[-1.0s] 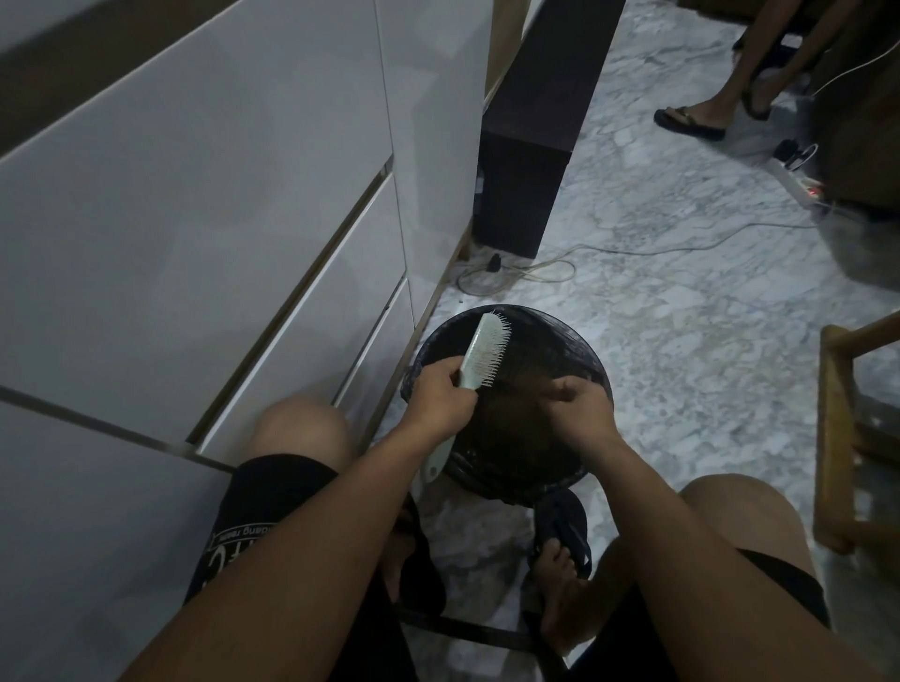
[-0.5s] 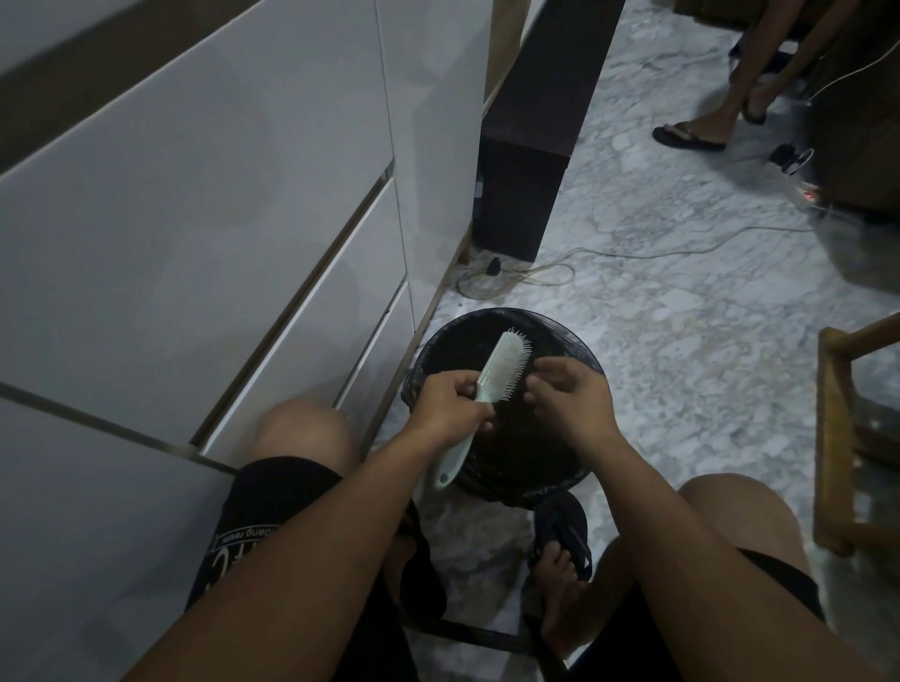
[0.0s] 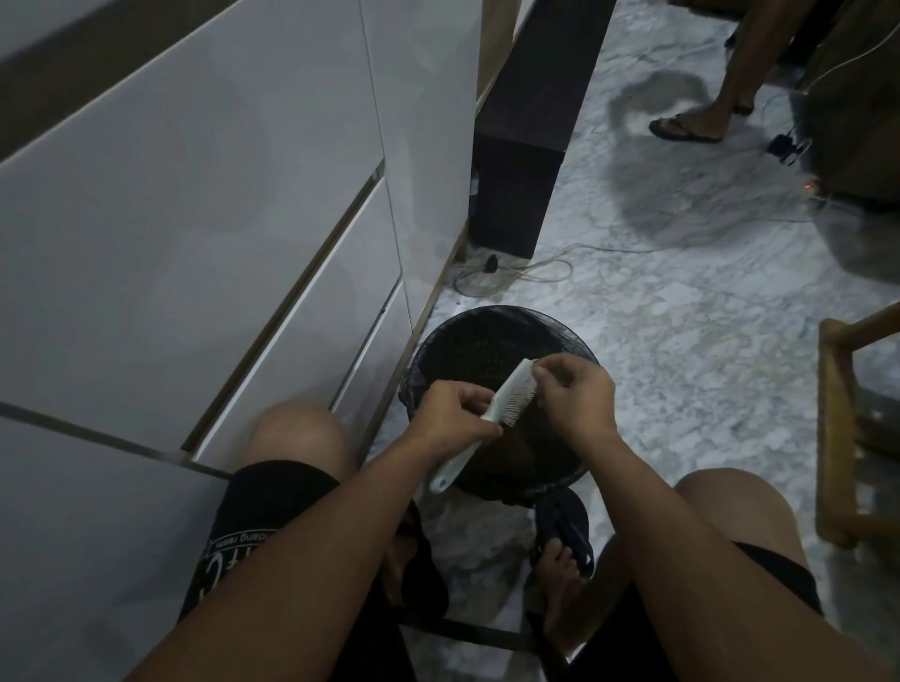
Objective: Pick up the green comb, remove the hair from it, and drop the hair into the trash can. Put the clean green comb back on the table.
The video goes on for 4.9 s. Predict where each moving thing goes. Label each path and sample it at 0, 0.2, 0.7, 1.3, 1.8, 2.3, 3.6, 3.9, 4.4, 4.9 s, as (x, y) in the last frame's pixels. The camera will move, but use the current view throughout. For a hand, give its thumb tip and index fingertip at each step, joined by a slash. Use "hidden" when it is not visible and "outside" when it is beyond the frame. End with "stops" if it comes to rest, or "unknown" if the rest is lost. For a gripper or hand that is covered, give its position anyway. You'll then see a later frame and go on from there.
pale green comb: (491, 418) (488, 421) (497, 415) (469, 370) (516, 267) outside outside outside outside outside
left hand: (500, 432)/(501, 399) (499, 434)/(505, 403) (504, 433)/(507, 400) (484, 367)/(474, 357) (491, 246)/(443, 160) outside outside outside outside outside
right hand: (532, 368)/(529, 367) (513, 386)/(516, 388) (540, 359)/(545, 360) (492, 393)/(500, 375) (539, 311)/(534, 281) outside outside outside outside outside

